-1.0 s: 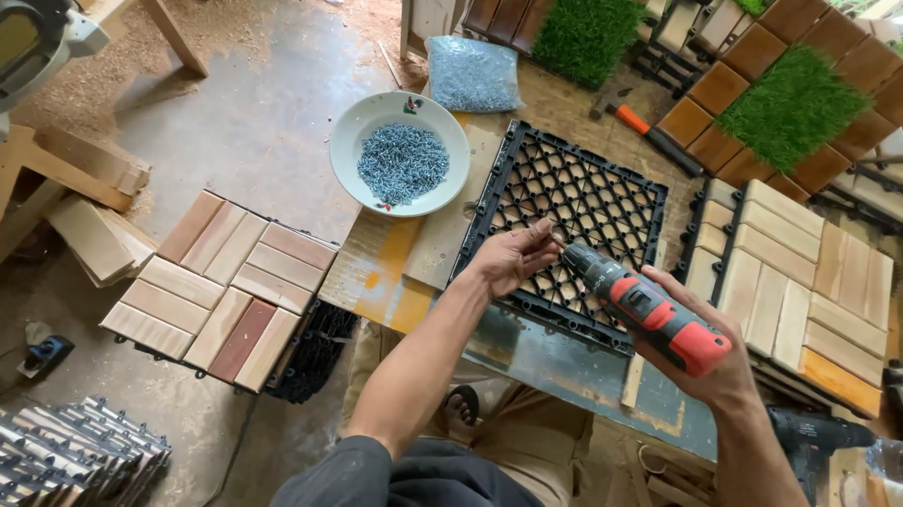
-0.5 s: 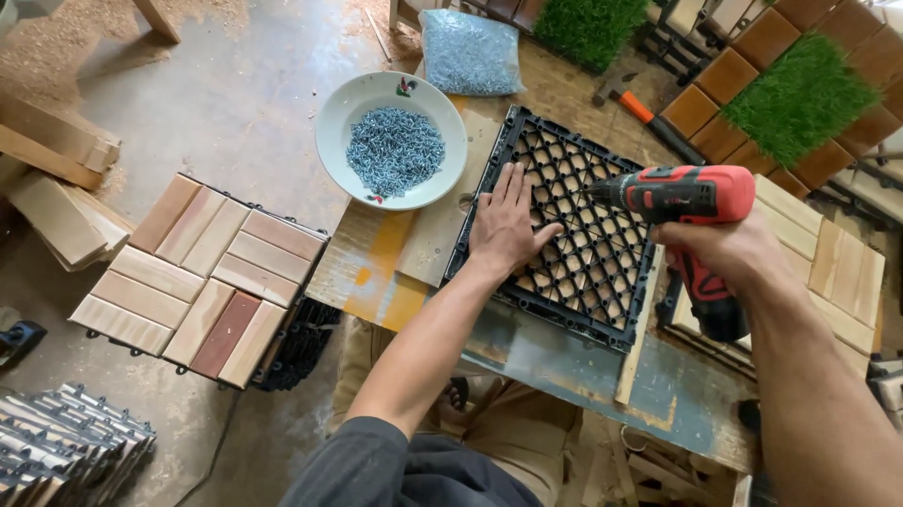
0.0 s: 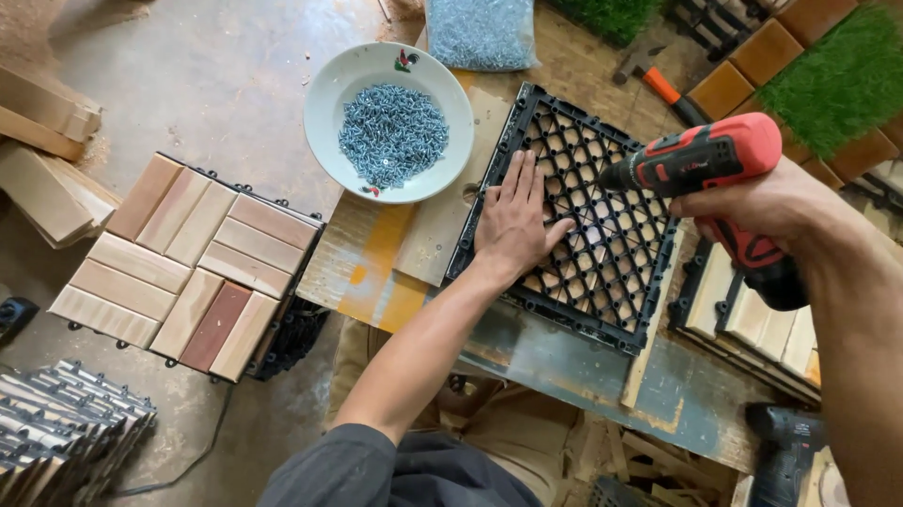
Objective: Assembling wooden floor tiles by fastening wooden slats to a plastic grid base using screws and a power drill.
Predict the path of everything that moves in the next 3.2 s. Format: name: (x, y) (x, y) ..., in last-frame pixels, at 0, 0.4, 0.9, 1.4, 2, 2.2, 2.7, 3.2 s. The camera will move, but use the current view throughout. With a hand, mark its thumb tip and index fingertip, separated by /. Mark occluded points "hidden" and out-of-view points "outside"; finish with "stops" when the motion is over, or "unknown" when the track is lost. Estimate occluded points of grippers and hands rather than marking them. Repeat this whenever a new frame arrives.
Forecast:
red and black cordless drill: (710, 169) (683, 167) (700, 221) (699, 297) (681, 292) (678, 283) (685, 183) (675, 147)
small metal screw: hidden hidden hidden (515, 180) (537, 187) (548, 231) (564, 178) hidden
left hand: (574, 225)/(538, 163) (572, 223)/(540, 163) (411, 149)/(406, 146) (504, 174)/(503, 171) (533, 179)/(533, 191) (550, 204)/(551, 220) (564, 223)/(518, 151) (562, 223)/(517, 150)
right hand: (674, 213)/(687, 216) (676, 215)/(640, 171) (661, 260)/(668, 239) (642, 314)/(655, 309) (632, 312)/(644, 289) (651, 319)/(659, 225) (651, 223)/(647, 188) (642, 190)/(627, 151)

